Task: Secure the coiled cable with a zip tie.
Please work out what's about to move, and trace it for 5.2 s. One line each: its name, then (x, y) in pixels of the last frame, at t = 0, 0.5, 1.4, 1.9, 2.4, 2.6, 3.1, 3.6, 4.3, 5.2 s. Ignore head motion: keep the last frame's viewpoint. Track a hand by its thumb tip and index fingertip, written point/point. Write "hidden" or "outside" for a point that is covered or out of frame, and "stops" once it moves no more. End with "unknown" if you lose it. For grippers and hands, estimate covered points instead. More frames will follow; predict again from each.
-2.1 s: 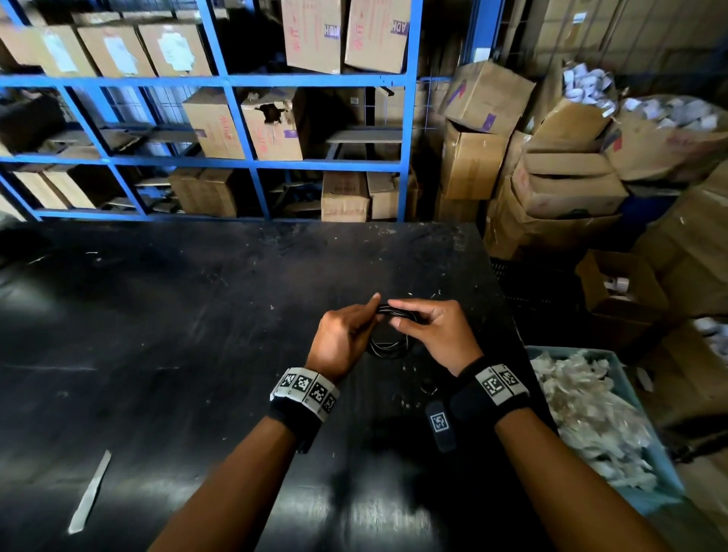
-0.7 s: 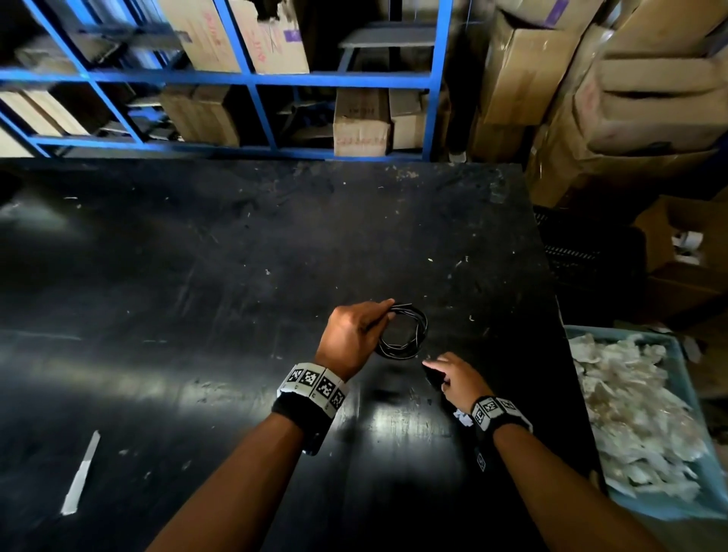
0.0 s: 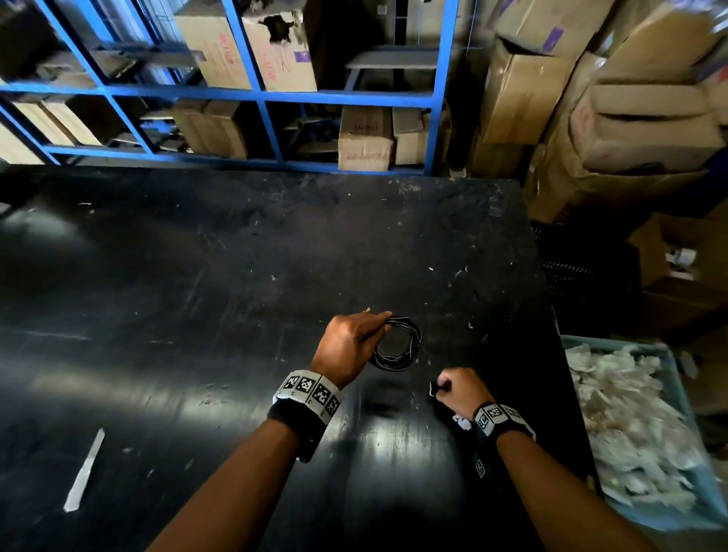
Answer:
coiled black cable: (395, 344) (397, 364) (389, 371) (393, 379) (396, 386) (386, 379) (380, 377) (385, 375) (385, 369) (389, 375)
black cable tie with white tab: (435, 389) (436, 377) (392, 338) (398, 345) (412, 341) (428, 312) (403, 335) (399, 343) (390, 353) (383, 360)
left hand: (388, 325)/(392, 313) (391, 341)/(395, 329) (384, 349)/(392, 338) (389, 352)/(397, 340) (393, 356)/(404, 345) (383, 351)/(390, 339) stops
right hand: (440, 393)/(437, 389) (442, 379)/(433, 370) (409, 329)/(405, 320) (412, 331)/(406, 326) (426, 310)/(424, 311) (431, 309)/(432, 302) (406, 330)/(409, 322) (402, 336)/(411, 327) (383, 370)/(396, 332) (393, 359)/(395, 350)

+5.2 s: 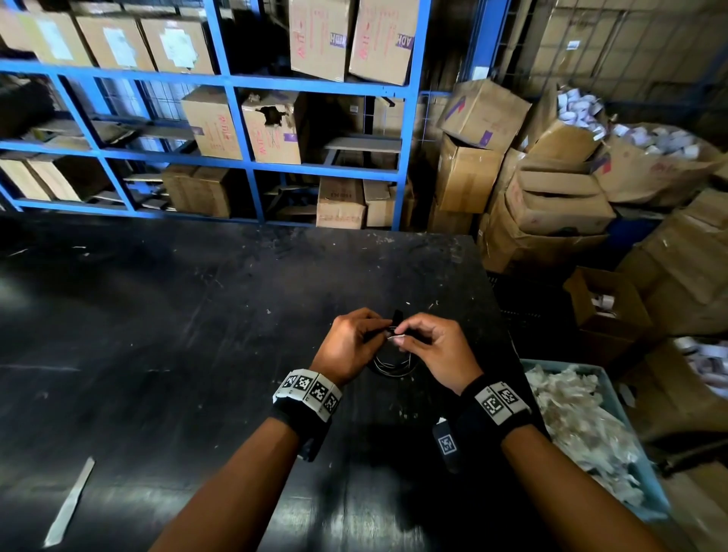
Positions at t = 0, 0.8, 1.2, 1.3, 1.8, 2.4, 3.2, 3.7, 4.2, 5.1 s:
coiled black cable: (394, 353) (391, 353) (389, 360) (392, 359) (398, 342) (398, 353) (395, 367) (412, 382) (414, 364) (426, 361)
black cable tie with white tab: (394, 330) (393, 332) (393, 334) (395, 336) (416, 329) (413, 374) (381, 389) (399, 401) (407, 389) (426, 388)
left hand: (386, 332)/(393, 322) (379, 340)/(389, 331) (377, 341)/(391, 334) (380, 341)/(394, 335) (398, 349)/(389, 329) (395, 325)/(405, 324) (393, 326)/(389, 359) (412, 368)/(418, 348) (403, 340)/(413, 352) (415, 346)/(417, 336)
right hand: (395, 340)/(397, 333) (394, 334)/(399, 327) (394, 331)/(395, 324) (395, 328)/(396, 326) (415, 330)/(419, 329) (410, 363)/(412, 345) (407, 361)/(412, 333) (429, 363)/(421, 350) (427, 364)/(425, 343) (435, 345)/(428, 345)

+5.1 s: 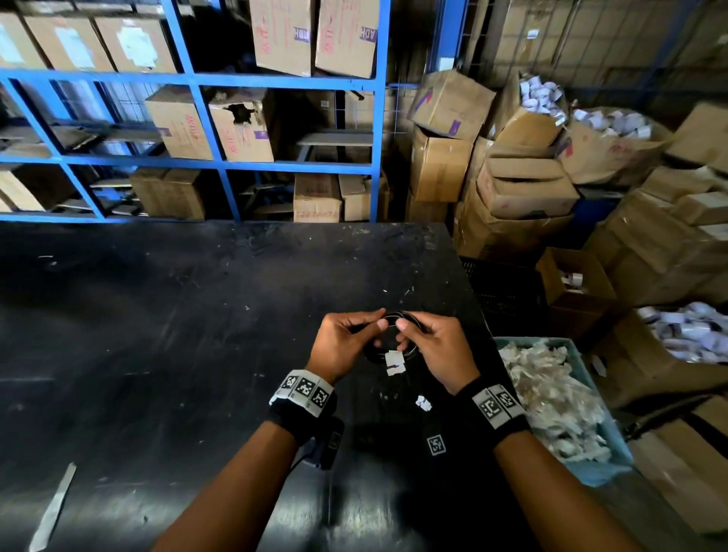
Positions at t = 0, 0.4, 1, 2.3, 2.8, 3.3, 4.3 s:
coiled black cable: (394, 337) (389, 333) (377, 345) (389, 341) (390, 358) (386, 361) (388, 368)
black cable tie with white tab: (395, 362) (389, 356) (378, 364) (382, 364) (376, 381) (377, 385) (387, 387)
black cable tie with white tab: (423, 403) (423, 403) (425, 395) (403, 301) (397, 335) (393, 338) (390, 342)
left hand: (382, 323)/(384, 314) (379, 317)/(382, 311) (367, 331)/(369, 325) (375, 323)/(382, 315) (378, 338)/(385, 329) (379, 342)/(389, 326) (380, 348)/(390, 338)
right hand: (401, 322)/(395, 322) (409, 315)/(397, 315) (421, 406)/(427, 408) (400, 323)/(405, 295) (398, 334)/(394, 334) (389, 366)/(385, 333) (390, 348)/(389, 338)

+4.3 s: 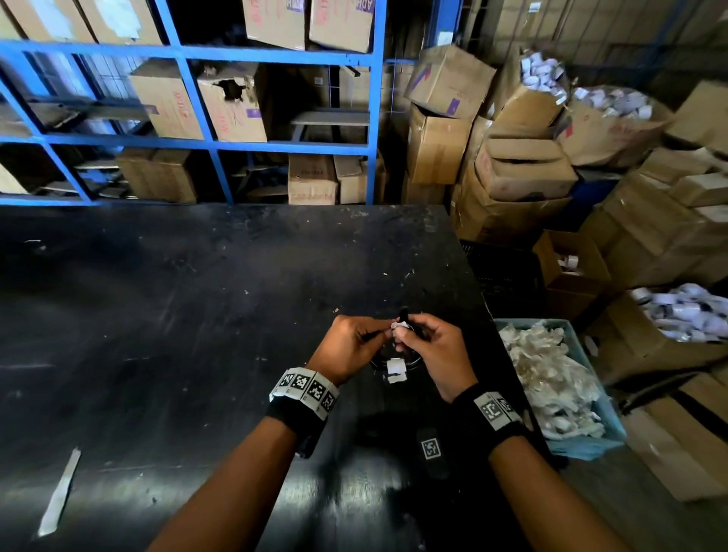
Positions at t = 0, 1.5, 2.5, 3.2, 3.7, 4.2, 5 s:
coiled black cable: (397, 351) (392, 358) (392, 365) (379, 364) (376, 353) (369, 332) (378, 322)
black cable tie with white tab: (396, 369) (388, 380) (388, 388) (375, 384) (368, 377) (375, 349) (383, 342)
black cable tie with white tab: (400, 324) (397, 341) (390, 349) (386, 349) (381, 339) (367, 317) (376, 302)
left hand: (389, 331)/(398, 320) (383, 339)/(386, 337) (381, 353)/(385, 356) (375, 348)/(372, 352) (368, 341)/(366, 341) (346, 322)/(352, 319) (361, 323)/(366, 312)
right hand: (398, 330)/(397, 321) (389, 354)/(391, 333) (388, 353)/(388, 343) (381, 335)/(383, 345) (387, 320)/(379, 329) (392, 352)/(383, 331) (393, 316)/(388, 313)

